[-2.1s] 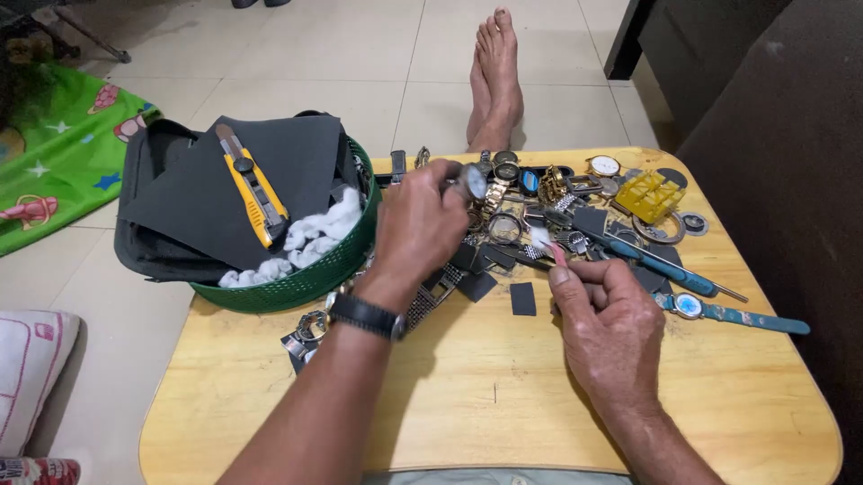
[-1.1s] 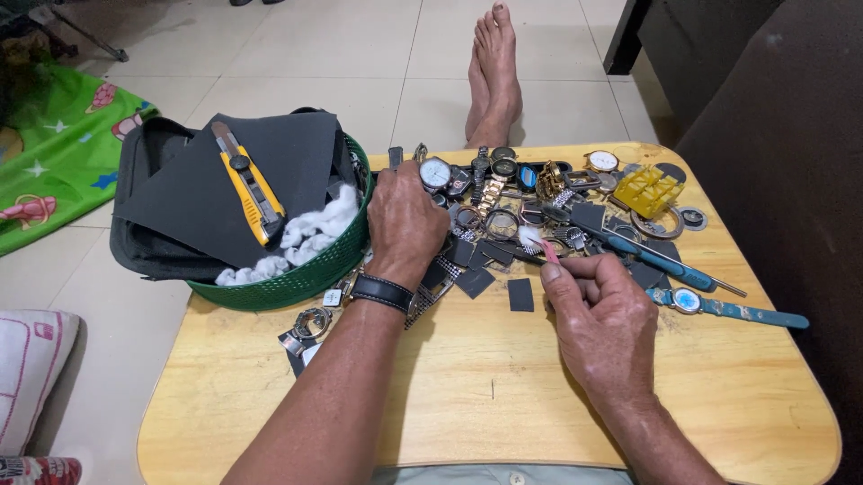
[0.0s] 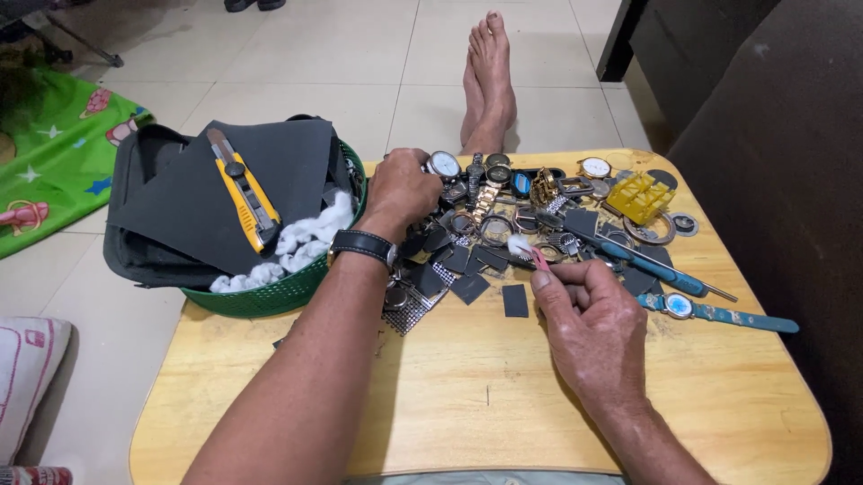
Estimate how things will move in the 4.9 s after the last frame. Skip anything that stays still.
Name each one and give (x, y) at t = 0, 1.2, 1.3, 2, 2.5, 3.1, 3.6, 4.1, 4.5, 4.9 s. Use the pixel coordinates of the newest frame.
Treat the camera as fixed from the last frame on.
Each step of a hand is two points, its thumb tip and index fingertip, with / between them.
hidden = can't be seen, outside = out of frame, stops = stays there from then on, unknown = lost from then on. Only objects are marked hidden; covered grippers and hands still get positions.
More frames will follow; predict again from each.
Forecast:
large silver watch with white dial: (444, 164) (469, 184) (469, 186) (460, 187) stops
pink tweezers: (541, 261) (537, 265) (537, 264) (535, 265) (384, 237) (406, 257) (570, 287) (603, 333) stops
small white cotton wad: (519, 247) (517, 247) (518, 246) (515, 243) (370, 217) hidden hidden hidden hidden hidden
left hand: (426, 186)/(430, 168) (443, 203)/(453, 182) (439, 205)/(443, 181) (439, 182)/(435, 161) (367, 251)/(366, 236) (349, 233)/(305, 217) (480, 292)/(476, 302) (508, 301)/(499, 295) (489, 298)/(488, 287) (424, 316)/(410, 296)
right hand: (538, 283)/(547, 280) (537, 284)/(545, 283) (537, 284)/(546, 280) (537, 283)/(544, 281) (397, 243)/(400, 233) (412, 268)/(413, 252) (569, 286)/(583, 275) (543, 307)/(549, 285) (515, 317)/(523, 306) (517, 322)/(534, 314)

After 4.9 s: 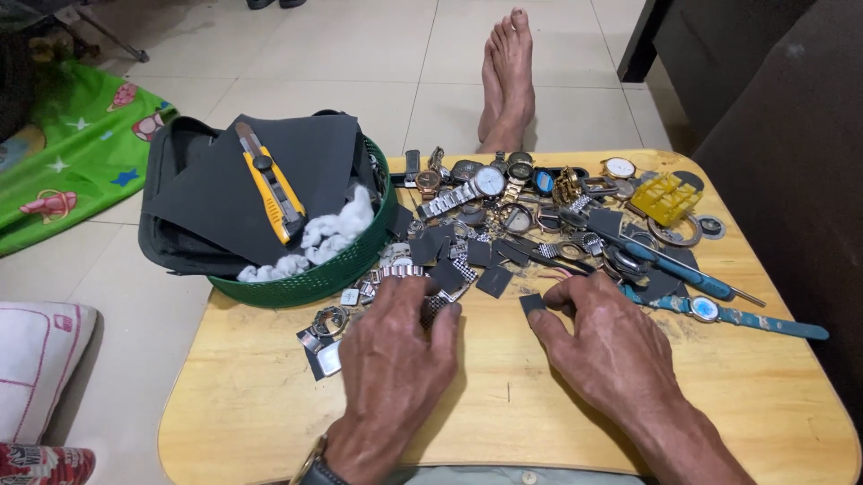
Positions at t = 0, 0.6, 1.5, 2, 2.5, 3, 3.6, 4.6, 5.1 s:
small dark sandpaper piece: (533, 304) (529, 304) (529, 283) (525, 277) (537, 266) (508, 267) (505, 270) (509, 269) (514, 262)
small silver watch with link band: (401, 271) (398, 273) (397, 271) (499, 288) (517, 285) (496, 294) (500, 305) stops
left hand: (446, 310)/(431, 290) (403, 286)/(386, 267) (431, 258)/(427, 265) (500, 267)/(504, 270) (516, 276)/(507, 269) (510, 306)/(517, 286) (508, 318)/(489, 272) (514, 315)/(516, 301) (508, 315)/(510, 281)
right hand: (538, 319)/(554, 311) (533, 324)/(549, 321) (531, 301)/(538, 254) (526, 292)/(521, 277) (531, 270)/(536, 268) (515, 282)/(503, 259) (511, 279)/(521, 235) (515, 274)/(520, 240) (521, 268)/(524, 241)

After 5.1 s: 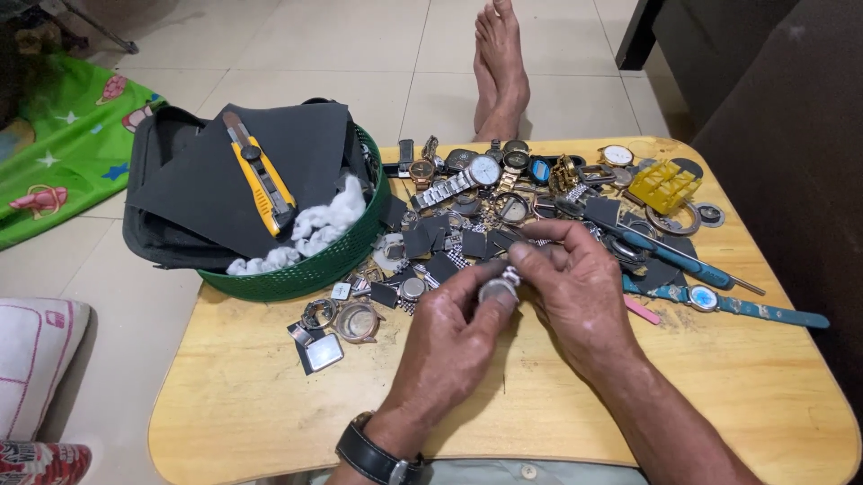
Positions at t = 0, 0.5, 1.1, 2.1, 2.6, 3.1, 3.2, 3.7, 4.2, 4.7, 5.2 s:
small dark sandpaper piece: (514, 252) (508, 253) (513, 244) (493, 270) (520, 249) (529, 242) (532, 242) (589, 250) (538, 270) (513, 259) (500, 263)
small silver watch with link band: (498, 292) (489, 303) (483, 310) (501, 276) (492, 301) (493, 302) (492, 302) (492, 273) (498, 265) (499, 287) (489, 285)
left hand: (508, 305)/(510, 271) (494, 311)/(505, 289) (489, 312)/(503, 302) (489, 288)/(493, 291) (512, 297)/(508, 297) (510, 305)/(502, 279) (502, 303)/(499, 290) (494, 277)/(495, 296) (498, 266)/(502, 292) (509, 290)/(525, 258) (498, 293)/(480, 221)
right hand: (521, 258)/(523, 231) (514, 258)/(514, 238) (520, 255)/(522, 229) (509, 279)/(502, 238) (525, 257)/(521, 229) (534, 250)/(535, 221) (535, 251)/(533, 229) (589, 256)/(596, 252) (545, 276)/(543, 267) (517, 278)/(518, 268) (510, 272)/(520, 261)

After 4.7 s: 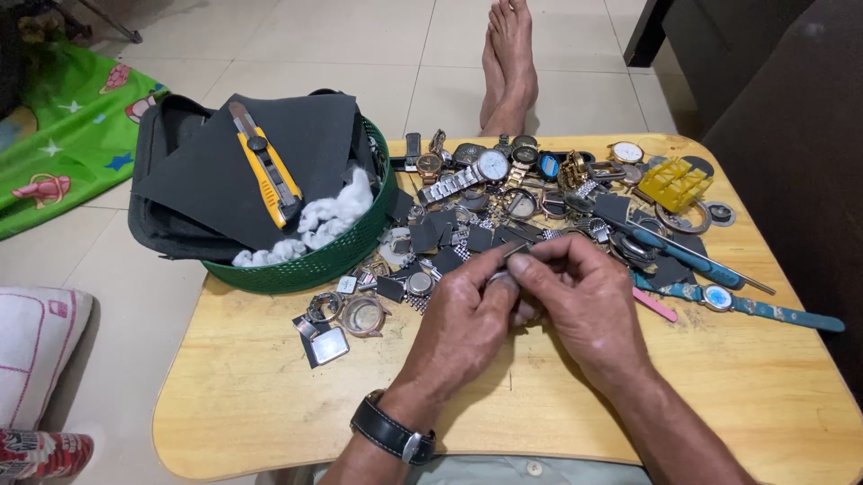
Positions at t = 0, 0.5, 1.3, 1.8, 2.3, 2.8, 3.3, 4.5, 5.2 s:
small dark sandpaper piece: (516, 252) (503, 257) (510, 254) (526, 239) (529, 240) (533, 247) (534, 237) (532, 240) (512, 257)
small silver watch with link band: (502, 280) (492, 278) (508, 283) (524, 297) (521, 298) (516, 288) (523, 283) (510, 260) hidden
left hand: (512, 283)/(529, 251) (501, 286)/(484, 213) (521, 294)/(498, 237) (530, 309)/(503, 249) (525, 307)/(501, 247) (518, 298)/(522, 308) (523, 292)/(525, 310) (511, 273)/(519, 296) (507, 273)/(518, 286)
right hand: (519, 272)/(521, 261) (512, 265)/(523, 254) (517, 270)/(525, 228) (535, 254)/(547, 221) (541, 255)/(541, 232) (541, 258)/(545, 221) (540, 248)/(539, 223) (540, 244)/(545, 216) (548, 266)/(548, 236)

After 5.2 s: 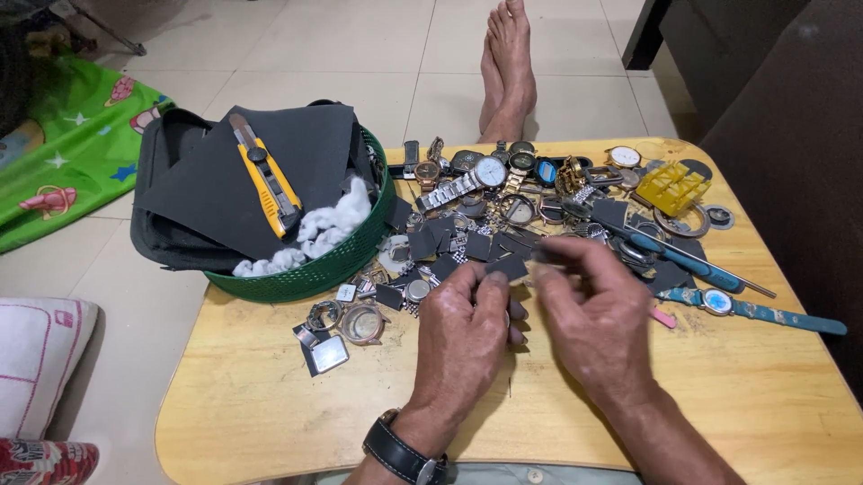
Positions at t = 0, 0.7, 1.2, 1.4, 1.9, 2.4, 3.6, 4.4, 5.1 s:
pink tweezers: (661, 317) (595, 259) (635, 238) (679, 215) (644, 216) (732, 203) (726, 206) (702, 213) (707, 227)
blue-handled tool: (688, 263) (688, 263) (641, 242) (628, 236) (621, 227) (700, 222) (698, 254) (694, 226) (690, 243)
thin metal rod tool: (758, 288) (758, 288) (758, 288) (757, 299) (755, 321) (754, 338) hidden (702, 289) (702, 289)
right hand: (543, 277)/(543, 246) (601, 274)/(598, 252) (619, 245)/(621, 258) (647, 240)/(660, 232) (630, 241)/(644, 254) (714, 235)/(708, 241) (720, 228)/(748, 211) (714, 231)/(730, 216) (604, 270)/(585, 227)

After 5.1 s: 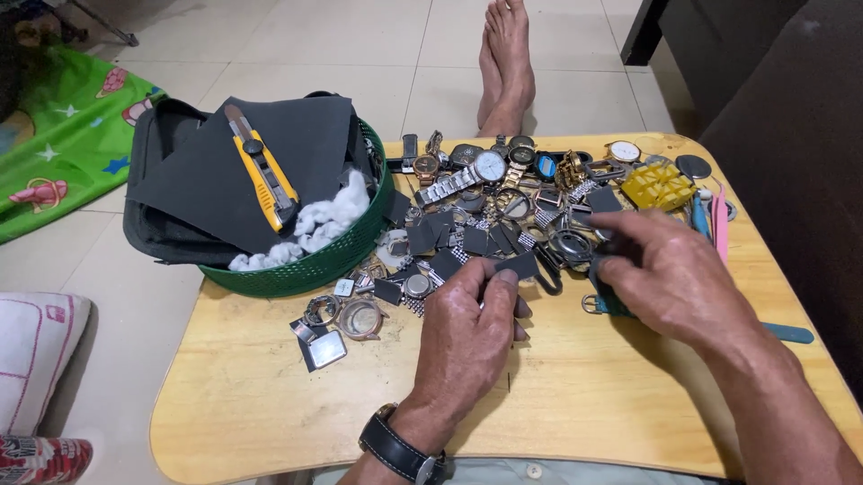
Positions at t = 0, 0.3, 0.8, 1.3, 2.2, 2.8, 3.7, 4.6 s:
teal strap watch: (688, 319) (688, 319) (688, 319) (688, 319) (688, 319) (688, 319) (664, 307) (768, 353)
round metal watch case: (573, 244) (587, 241) (683, 218) (669, 229) (674, 236) stops
right hand: (609, 266)/(590, 222) (586, 267)/(594, 253) (688, 224)/(707, 204) (696, 232)/(699, 235) (580, 229)/(589, 214) (711, 227)/(724, 216) (617, 312)/(641, 297) (600, 265)/(631, 249)

